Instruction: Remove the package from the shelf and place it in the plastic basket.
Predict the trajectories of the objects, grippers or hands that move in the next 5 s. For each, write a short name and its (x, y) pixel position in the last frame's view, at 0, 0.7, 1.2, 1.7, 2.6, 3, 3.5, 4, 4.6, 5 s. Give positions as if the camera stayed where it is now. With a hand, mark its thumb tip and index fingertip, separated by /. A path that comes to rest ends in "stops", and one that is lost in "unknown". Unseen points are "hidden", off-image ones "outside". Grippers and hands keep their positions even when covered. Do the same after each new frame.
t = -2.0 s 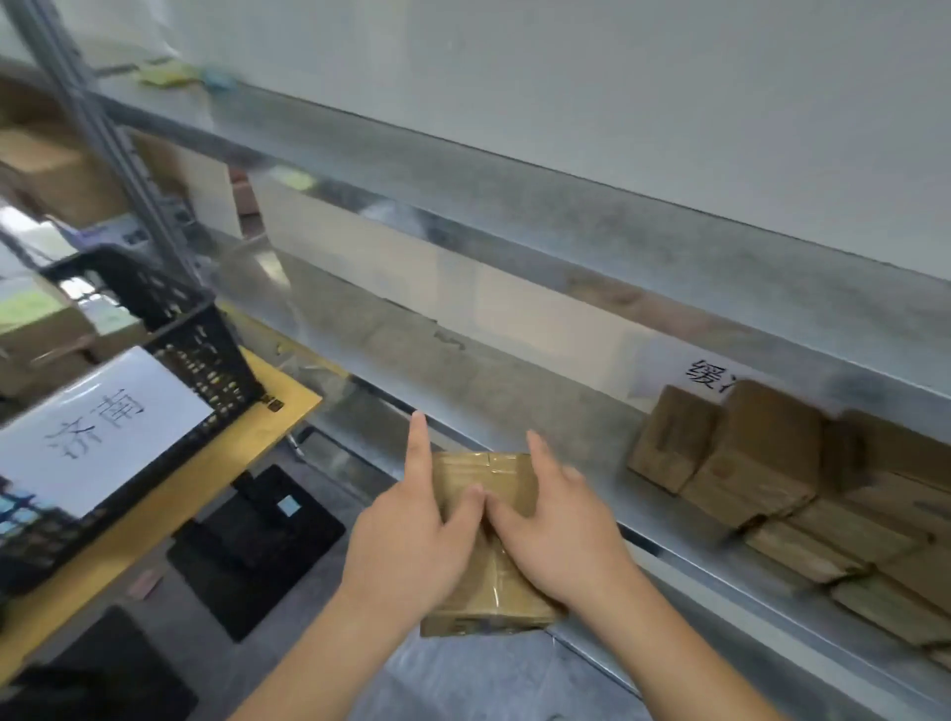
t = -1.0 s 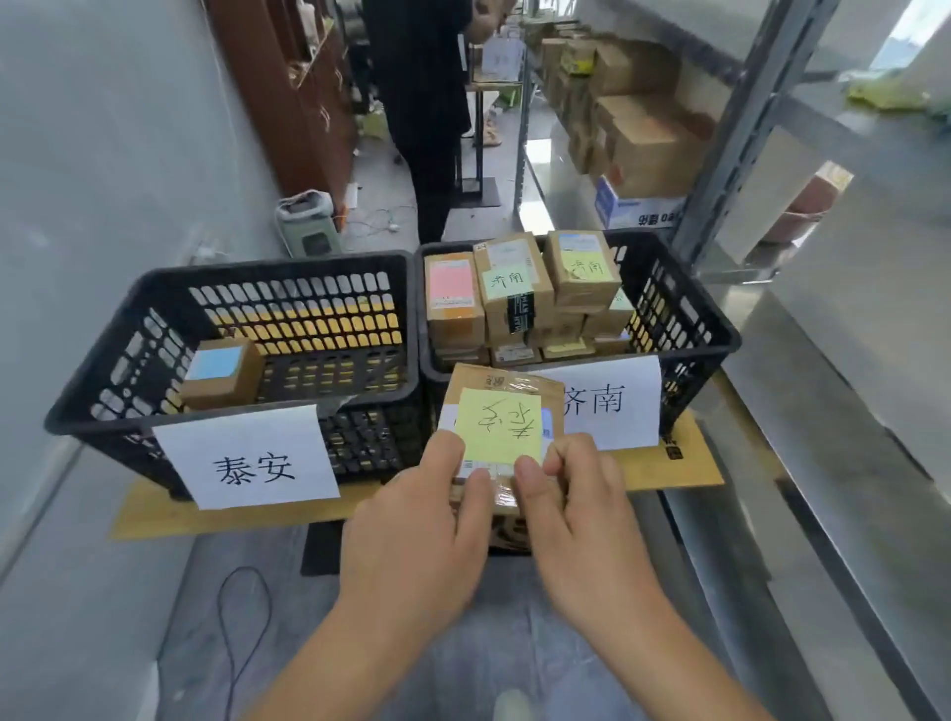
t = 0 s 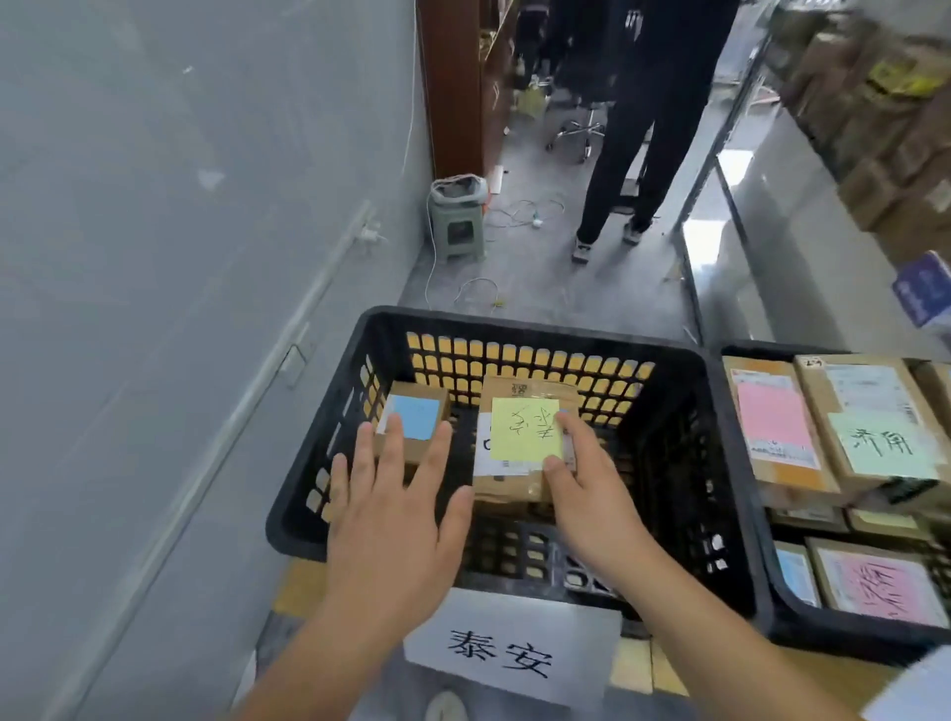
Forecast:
taped cardboard box with yellow note: (525, 442) (474, 449) (472, 438) stops
left hand: (461, 482)/(438, 414) (416, 448)/(393, 430) (433, 468)/(423, 452) (564, 679)/(555, 616) unknown
right hand: (552, 453)/(559, 406) (482, 441)/(493, 417) (485, 446)/(500, 413) outside/(723, 684) unknown

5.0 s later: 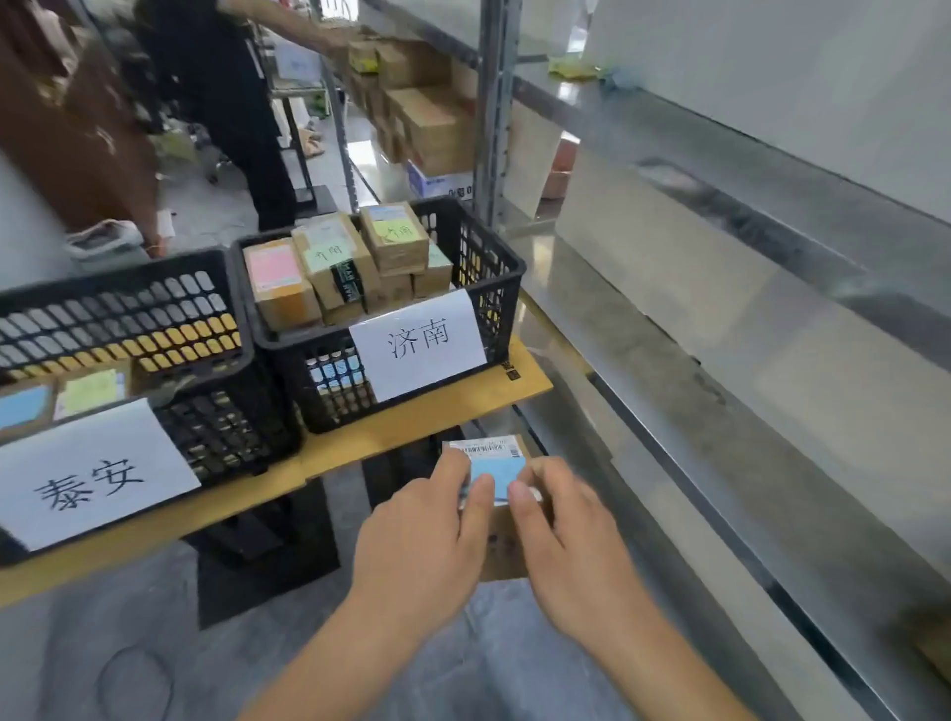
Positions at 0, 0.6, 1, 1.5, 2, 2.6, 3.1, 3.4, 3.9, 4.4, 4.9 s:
cardboard box with blue note and barcode label: (490, 498) (325, 339) (224, 326) (96, 322) (127, 353) (156, 372) stops
left hand: (486, 477)/(473, 485) (319, 361)/(299, 327) (233, 338)/(192, 299) (68, 340)/(8, 302) (11, 370)/outside (53, 399)/(38, 386) (24, 326)/(46, 310) (75, 317)/(111, 283) (344, 548)/(404, 463) outside outside
right hand: (519, 487)/(512, 486) (350, 355)/(346, 327) (261, 332)/(252, 310) (132, 324)/(123, 304) (142, 350)/(133, 335) (164, 374)/(160, 365) (95, 320)/(127, 300) (138, 320)/(191, 294) (418, 606)/(499, 573) outside outside

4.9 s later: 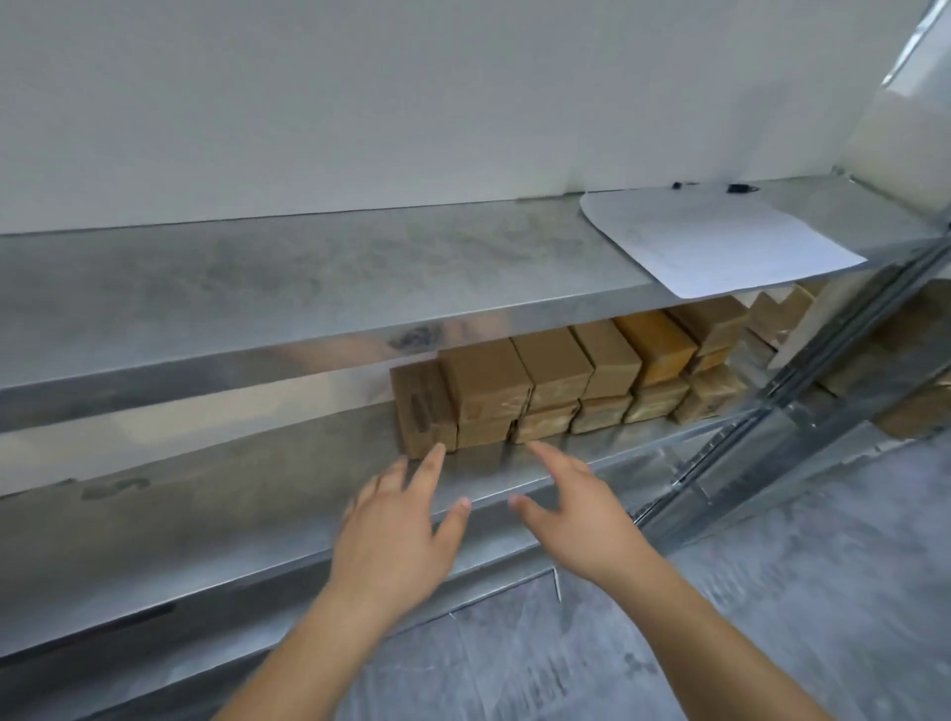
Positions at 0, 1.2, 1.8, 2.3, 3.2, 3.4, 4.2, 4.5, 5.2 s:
wide cardboard box with green note: (484, 379) (488, 458) outside hidden hidden hidden hidden hidden hidden
left hand: (463, 496)/(435, 439) (497, 438)/(412, 392) outside unknown
right hand: (512, 491)/(529, 434) (480, 436)/(460, 375) outside unknown

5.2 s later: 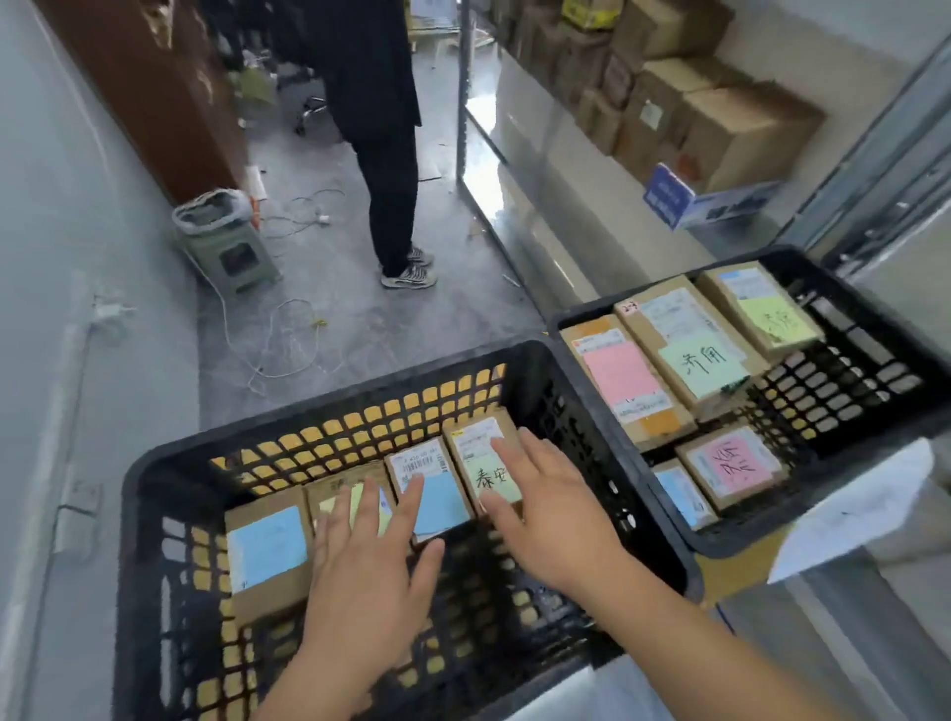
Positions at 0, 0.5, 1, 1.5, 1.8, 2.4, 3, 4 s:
left hand: (439, 534)/(414, 465) (699, 682)/(678, 543) outside unknown
right hand: (487, 486)/(497, 429) (796, 702)/(843, 607) outside unknown

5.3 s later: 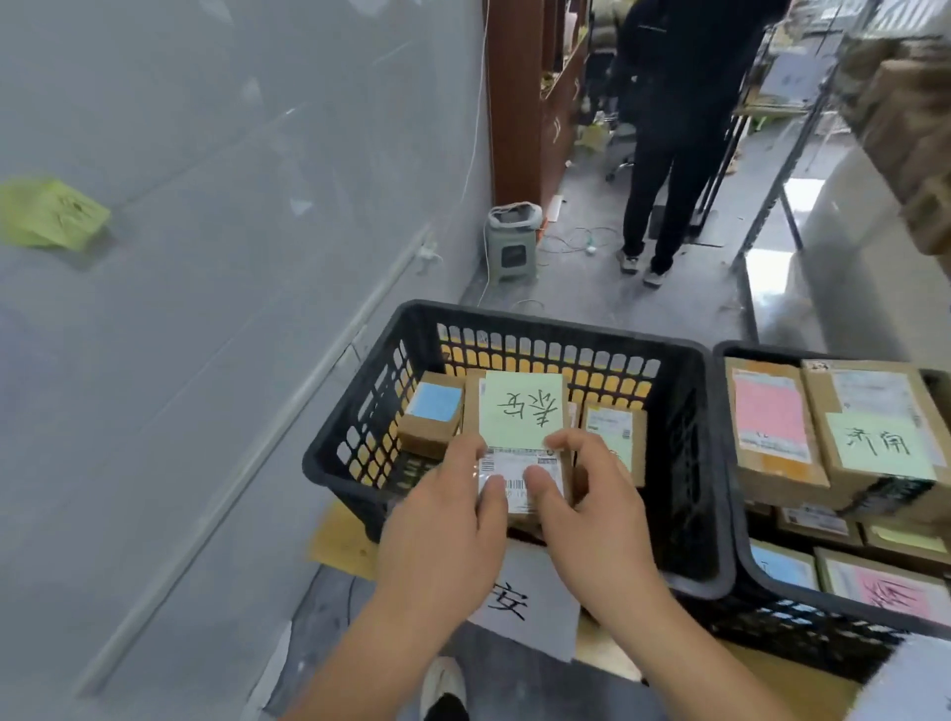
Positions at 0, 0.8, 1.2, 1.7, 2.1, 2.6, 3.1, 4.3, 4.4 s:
cardboard box with green note and clear tape: (520, 440) (437, 392) (429, 388) stops
left hand: (498, 476)/(493, 444) (398, 389)/(389, 355) (399, 397)/(392, 373) (493, 418)/(519, 386) outside/(772, 700) unknown
right hand: (531, 470)/(542, 446) (429, 392)/(437, 378) (426, 379)/(444, 362) (532, 428)/(585, 403) outside unknown

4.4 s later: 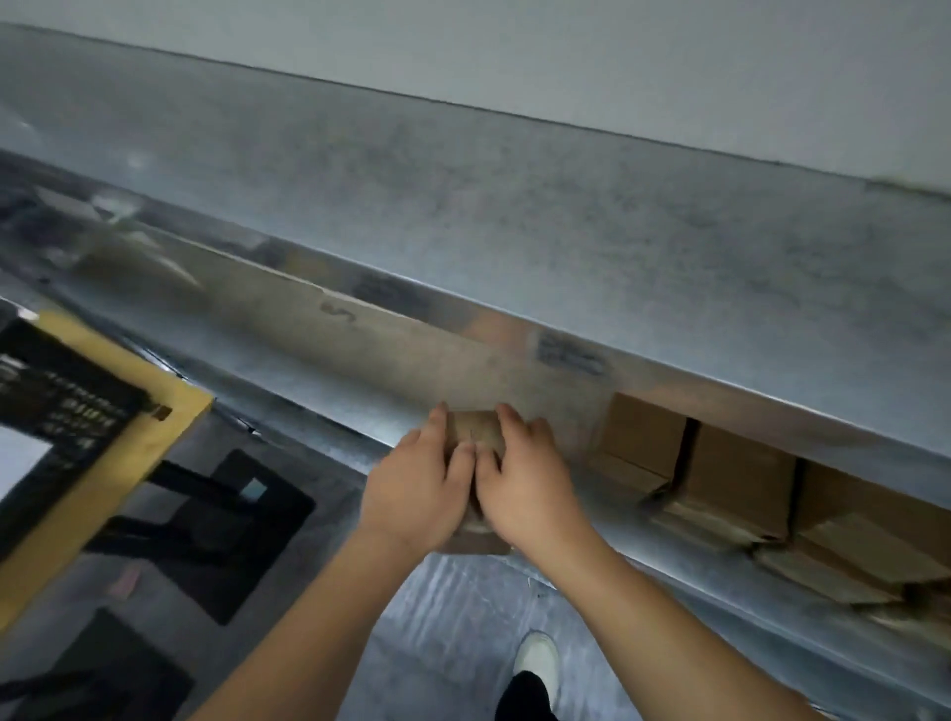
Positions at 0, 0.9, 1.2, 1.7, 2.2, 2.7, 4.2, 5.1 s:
narrow cardboard box with yellow note: (475, 479) outside outside outside outside outside hidden hidden
left hand: (465, 436)/(445, 400) outside outside outside outside outside outside (518, 485)/(532, 418)
right hand: (481, 443)/(497, 406) outside outside outside outside outside outside (562, 496)/(617, 478)

